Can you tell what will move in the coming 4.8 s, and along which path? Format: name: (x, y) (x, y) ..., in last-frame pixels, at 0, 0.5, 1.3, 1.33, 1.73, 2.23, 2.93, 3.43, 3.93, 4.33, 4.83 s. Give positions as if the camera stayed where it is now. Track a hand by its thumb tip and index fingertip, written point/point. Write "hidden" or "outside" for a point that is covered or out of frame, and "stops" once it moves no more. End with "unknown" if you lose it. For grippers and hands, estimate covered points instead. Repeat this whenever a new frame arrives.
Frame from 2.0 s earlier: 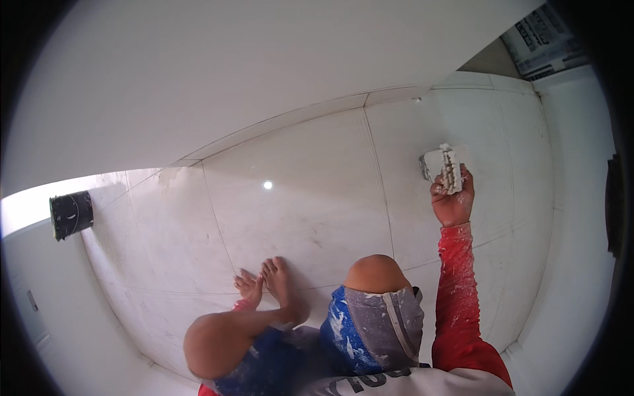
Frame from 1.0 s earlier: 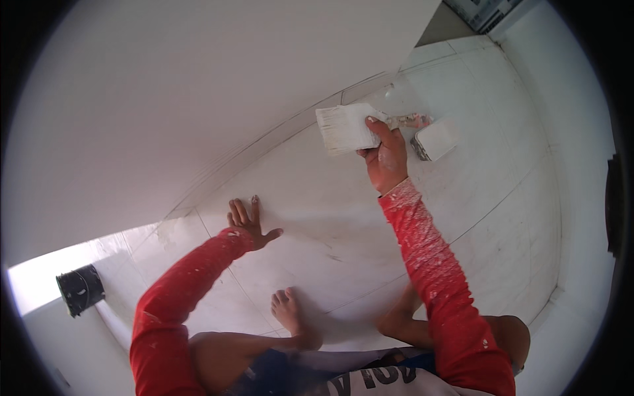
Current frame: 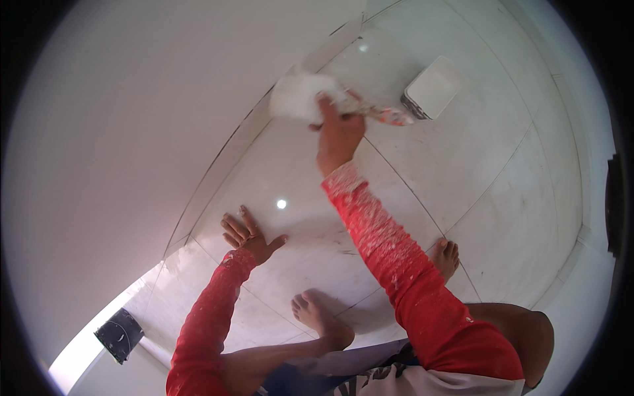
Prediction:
wide paintbrush coated in white paint: (322, 101) (394, 42) (390, 45) (385, 49) (386, 44) (405, 35) (345, 102) (234, 213) (350, 121) (258, 257) (276, 159)
right hand: (324, 93)/(339, 87) (392, 35)/(400, 39) (391, 37)/(400, 42) (386, 40)/(396, 44) (386, 36)/(392, 42) (411, 29)/(416, 34) (354, 104)/(358, 100) (231, 216)/(240, 198) (332, 128)/(349, 101) (270, 263)/(266, 237) (282, 171)/(289, 178)

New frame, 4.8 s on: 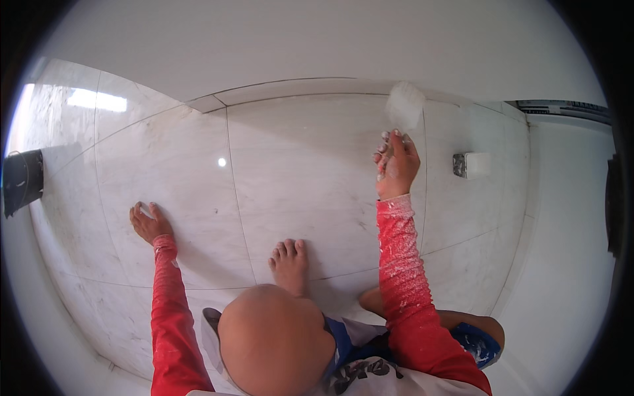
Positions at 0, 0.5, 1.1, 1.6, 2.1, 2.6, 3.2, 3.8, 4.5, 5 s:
wide paintbrush coated in white paint: (401, 119) (315, 121) (279, 115) (276, 117) (291, 114) (190, 144) (223, 143) (364, 119) (195, 145) (213, 124)
right hand: (397, 129)/(395, 137) (319, 138)/(319, 140) (267, 124)/(269, 129) (283, 131)/(281, 136) (282, 120)/(287, 125) (190, 156)/(196, 162) (224, 157)/(224, 161) (357, 126)/(357, 132) (194, 168)/(197, 159) (209, 144)/(212, 137)

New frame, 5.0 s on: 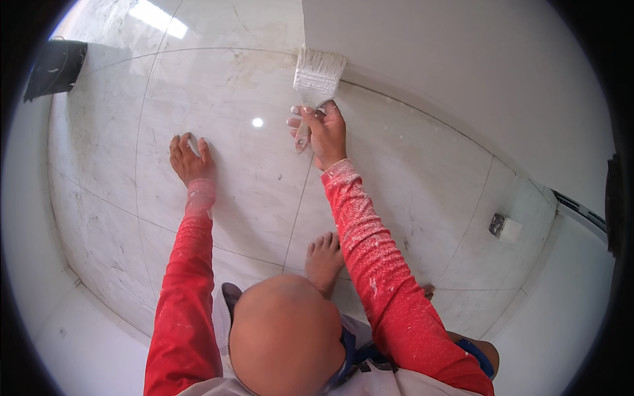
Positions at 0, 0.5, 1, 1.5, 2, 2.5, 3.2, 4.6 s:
wide paintbrush coated in white paint: (315, 89) (314, 109) (370, 127) (453, 150) (431, 133) (440, 142) (525, 200) (490, 171)
left hand: (200, 140)/(187, 134) (200, 140)/(187, 134) (200, 140)/(186, 134) (199, 139)/(186, 133) (198, 140)/(186, 134) (190, 138)/(178, 134) (184, 133)/(167, 127) (332, 232)/(319, 232)
right hand: (304, 108)/(306, 101) (309, 131)/(308, 126) (360, 139)/(356, 139) (454, 163)/(452, 167) (414, 136)/(414, 137) (444, 156)/(438, 160) (527, 207)/(522, 205) (481, 185)/(482, 178)

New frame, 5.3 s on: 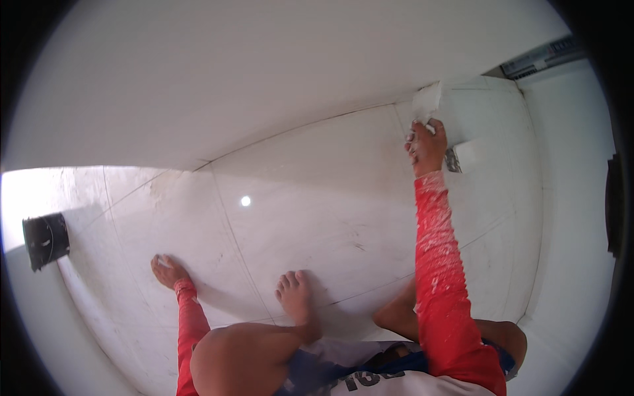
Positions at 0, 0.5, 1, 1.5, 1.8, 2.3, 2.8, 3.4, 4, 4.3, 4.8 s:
wide paintbrush coated in white paint: (424, 111) (197, 190) (300, 148) (357, 130) (276, 164) (373, 124) (375, 127) (221, 180) (192, 196) (201, 201) (298, 144)
right hand: (416, 120)/(422, 119) (186, 207)/(197, 197) (308, 166)/(309, 155) (354, 145)/(353, 149) (288, 181)/(286, 182) (371, 135)/(372, 140) (384, 137)/(380, 139) (213, 196)/(223, 194) (207, 215)/(210, 204) (214, 222)/(218, 209) (311, 164)/(313, 149)

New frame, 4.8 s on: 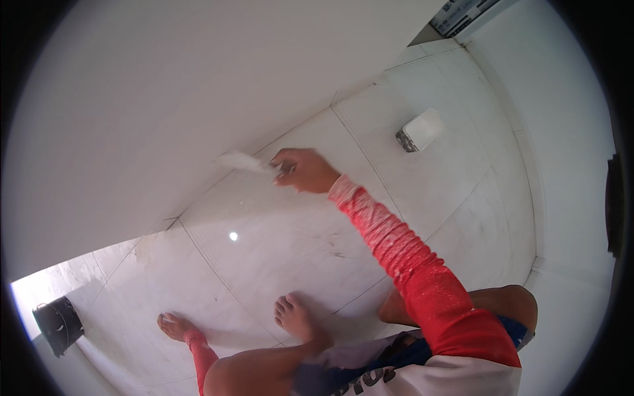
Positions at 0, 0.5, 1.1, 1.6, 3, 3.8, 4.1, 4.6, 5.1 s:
wide paintbrush coated in white paint: (260, 166) (393, 89) (385, 97) (182, 249) (444, 236) (505, 340) hidden hidden hidden
small rectangular paint tub: (420, 132) (420, 132) (420, 132) (420, 132) (420, 132) outside hidden hidden hidden
left hand: (178, 309)/(167, 313) (284, 301)/(283, 305) (286, 303)/(281, 303) (167, 317)/(162, 318) (362, 196)/(362, 152) outside/(295, 375) outside unknown
right hand: (277, 181)/(275, 167) (403, 102)/(402, 92) (384, 111)/(391, 104) (181, 263)/(185, 250) (442, 237)/(441, 232) (495, 349)/(503, 330) unknown

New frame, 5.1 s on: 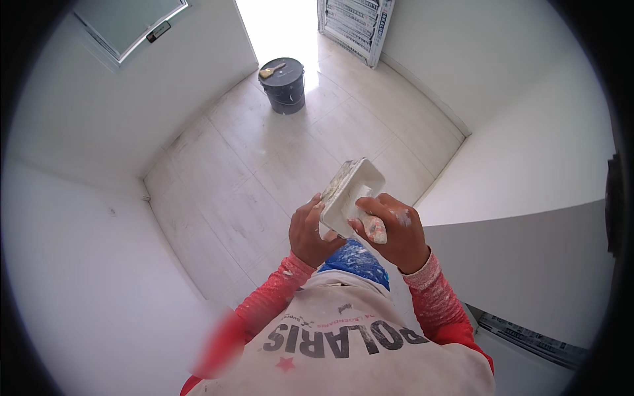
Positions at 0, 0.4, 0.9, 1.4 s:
wide paintbrush coated in white paint: (365, 206) (445, 158) (469, 105) (486, 105)
small rectangular paint tub: (350, 195) (430, 145) (454, 89) (480, 83)
left hand: (344, 231)/(322, 204) (404, 188)/(400, 151) (432, 117)/(434, 87) (458, 91)/(469, 78)
right hand: (351, 223)/(360, 202) (434, 169)/(440, 153) (472, 104)/(473, 105) (497, 117)/(490, 109)

